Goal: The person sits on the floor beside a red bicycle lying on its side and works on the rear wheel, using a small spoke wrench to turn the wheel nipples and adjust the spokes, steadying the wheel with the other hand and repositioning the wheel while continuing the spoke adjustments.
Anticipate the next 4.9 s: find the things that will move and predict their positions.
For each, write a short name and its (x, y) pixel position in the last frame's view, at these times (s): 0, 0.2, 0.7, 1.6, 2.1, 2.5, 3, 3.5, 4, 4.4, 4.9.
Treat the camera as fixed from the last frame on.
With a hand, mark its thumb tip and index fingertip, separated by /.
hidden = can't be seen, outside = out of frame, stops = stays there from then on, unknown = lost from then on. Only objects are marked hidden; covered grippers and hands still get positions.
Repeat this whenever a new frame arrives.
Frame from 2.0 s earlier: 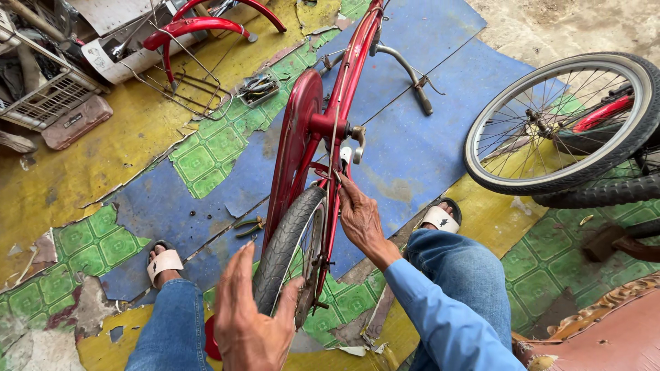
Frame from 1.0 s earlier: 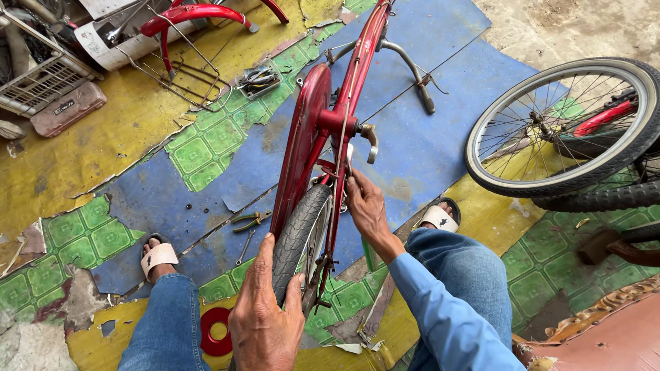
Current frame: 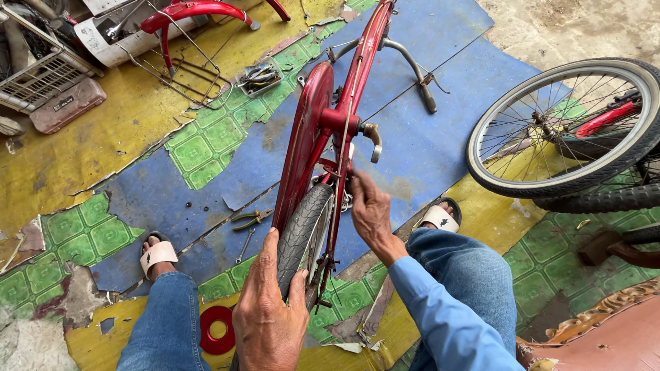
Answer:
bicycle rear wheel with gray tire: (304, 242) (304, 243) (305, 251) (281, 323) (287, 307) (290, 305) (290, 305) (290, 307) (291, 303) stops
green-handled screwdriver: hidden hidden hidden hidden hidden hidden hidden hidden (361, 271) (361, 272) (395, 290)
small dark metal fitting: hidden hidden hidden (345, 294) (351, 289) (352, 285) (346, 280) (349, 276) (351, 279) (350, 278) hidden
left hand: (302, 274)/(268, 224) (303, 274)/(269, 224) (300, 272)/(269, 229) (277, 358)/(237, 327) (272, 361)/(245, 338) (275, 357)/(246, 334) (275, 355)/(247, 333) (278, 359)/(249, 335) (281, 359)/(250, 332) (277, 350)/(246, 325) (275, 355)/(247, 331)
right hand: (353, 176)/(347, 164) (350, 176)/(345, 169) (342, 183)/(348, 153) (324, 303)/(333, 279) (330, 279)/(335, 268) (329, 280)/(326, 256) (326, 280)/(322, 257) (330, 277)/(324, 258) (335, 281)/(323, 262) (336, 283)/(326, 262) (363, 252)/(361, 251)

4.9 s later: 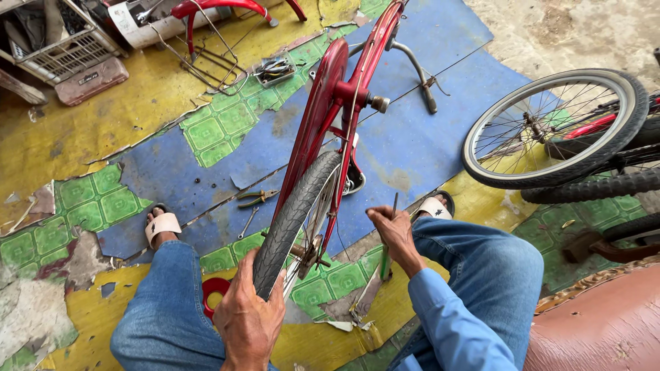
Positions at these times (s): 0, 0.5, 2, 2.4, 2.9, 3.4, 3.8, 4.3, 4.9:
bicycle rear wheel with gray tire: (298, 225) (295, 227) (286, 244) stops
green-handled screwdriver: (389, 239) (394, 282) (397, 218) (393, 252) (397, 246) (388, 243) (379, 246) hidden hidden
small dark metal fitting: hidden hidden (371, 200) (361, 232) (362, 232) (357, 226) (350, 227) stops
left hand: (279, 277)/(255, 254) (274, 293)/(251, 268) (341, 288)/(326, 258) (349, 236)/(331, 219) (348, 236)/(352, 232) (345, 235)/(352, 238) (344, 231)/(356, 234) (339, 232)/(348, 228) (341, 230)/(343, 222)
right hand: (362, 203)/(360, 205) (392, 239)/(398, 245) (369, 184)/(370, 180) (359, 221)/(355, 221) (362, 221)/(360, 219) (358, 216)/(351, 213) (349, 219)/(343, 214) (354, 226)/(350, 211) (345, 229)/(350, 227)

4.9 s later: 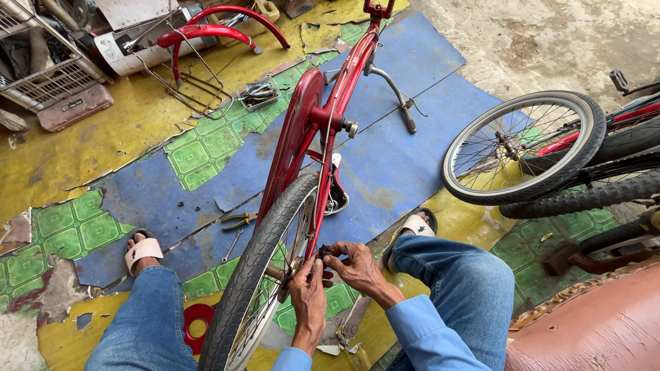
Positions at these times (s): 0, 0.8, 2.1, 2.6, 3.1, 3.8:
small dark metal fitting: (326, 253) (317, 235) (323, 262) (326, 262) (328, 269) (327, 268)
left hand: (319, 256)/(322, 247) (319, 258)/(301, 237) (317, 258)/(322, 264) stops
right hand: (322, 255)/(327, 253) (318, 231)/(318, 229) (325, 261)/(326, 256) (328, 259)/(327, 253) (325, 256)/(326, 261) (326, 255)/(327, 259)

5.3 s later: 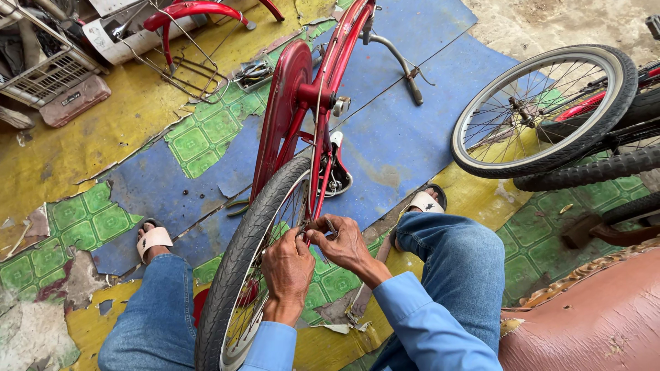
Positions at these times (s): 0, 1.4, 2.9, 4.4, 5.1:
green-handled screwdriver: hidden hidden (354, 249) (342, 248) (339, 250)
small dark metal fitting: (306, 230) (309, 231) (324, 241) (308, 240) (303, 243)
left hand: (300, 237)/(298, 231) (300, 236)/(299, 228) (323, 261)/(309, 231) (306, 240)/(304, 236) (307, 241)/(304, 237)
right hand: (306, 231)/(309, 227) (309, 226)/(309, 235) (323, 226)/(325, 241) (313, 238)/(317, 243) (311, 234)/(319, 246)

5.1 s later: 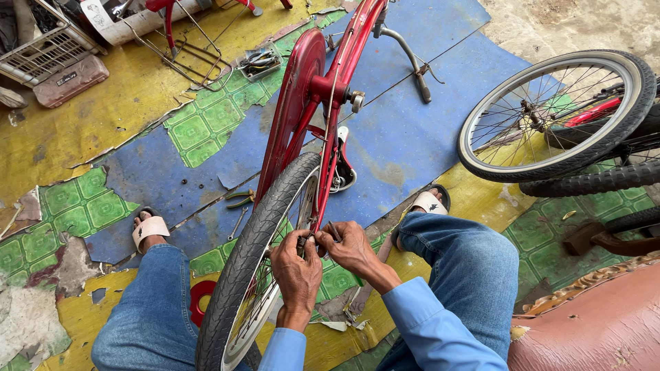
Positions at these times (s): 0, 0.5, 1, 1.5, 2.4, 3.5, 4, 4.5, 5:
green-handled screwdriver: (344, 249) (349, 256) (349, 245) (349, 236) (346, 239) (339, 256) (340, 240) stops
small dark metal fitting: (307, 241) (307, 241) (306, 236) (308, 233) (311, 231) (312, 229) (313, 224) stops
right hand: (316, 232)/(323, 245) (317, 231)/(317, 244) (320, 224)/(322, 228) (318, 220)/(321, 219) (318, 222)/(317, 219) (313, 219)/(314, 214) (315, 221)/(315, 219) stops

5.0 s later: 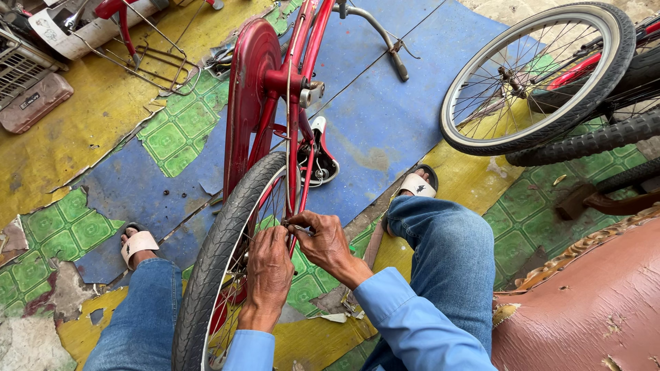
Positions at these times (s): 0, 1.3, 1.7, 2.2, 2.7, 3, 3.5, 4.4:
left hand: (284, 238)/(285, 228) (284, 240)/(287, 233) (282, 238)/(282, 232) (277, 228)/(275, 223) (275, 223)/(274, 218) (277, 225)/(276, 220) stops
right hand: (290, 225)/(288, 218) (297, 229)/(281, 206) (293, 224)/(292, 217) stops

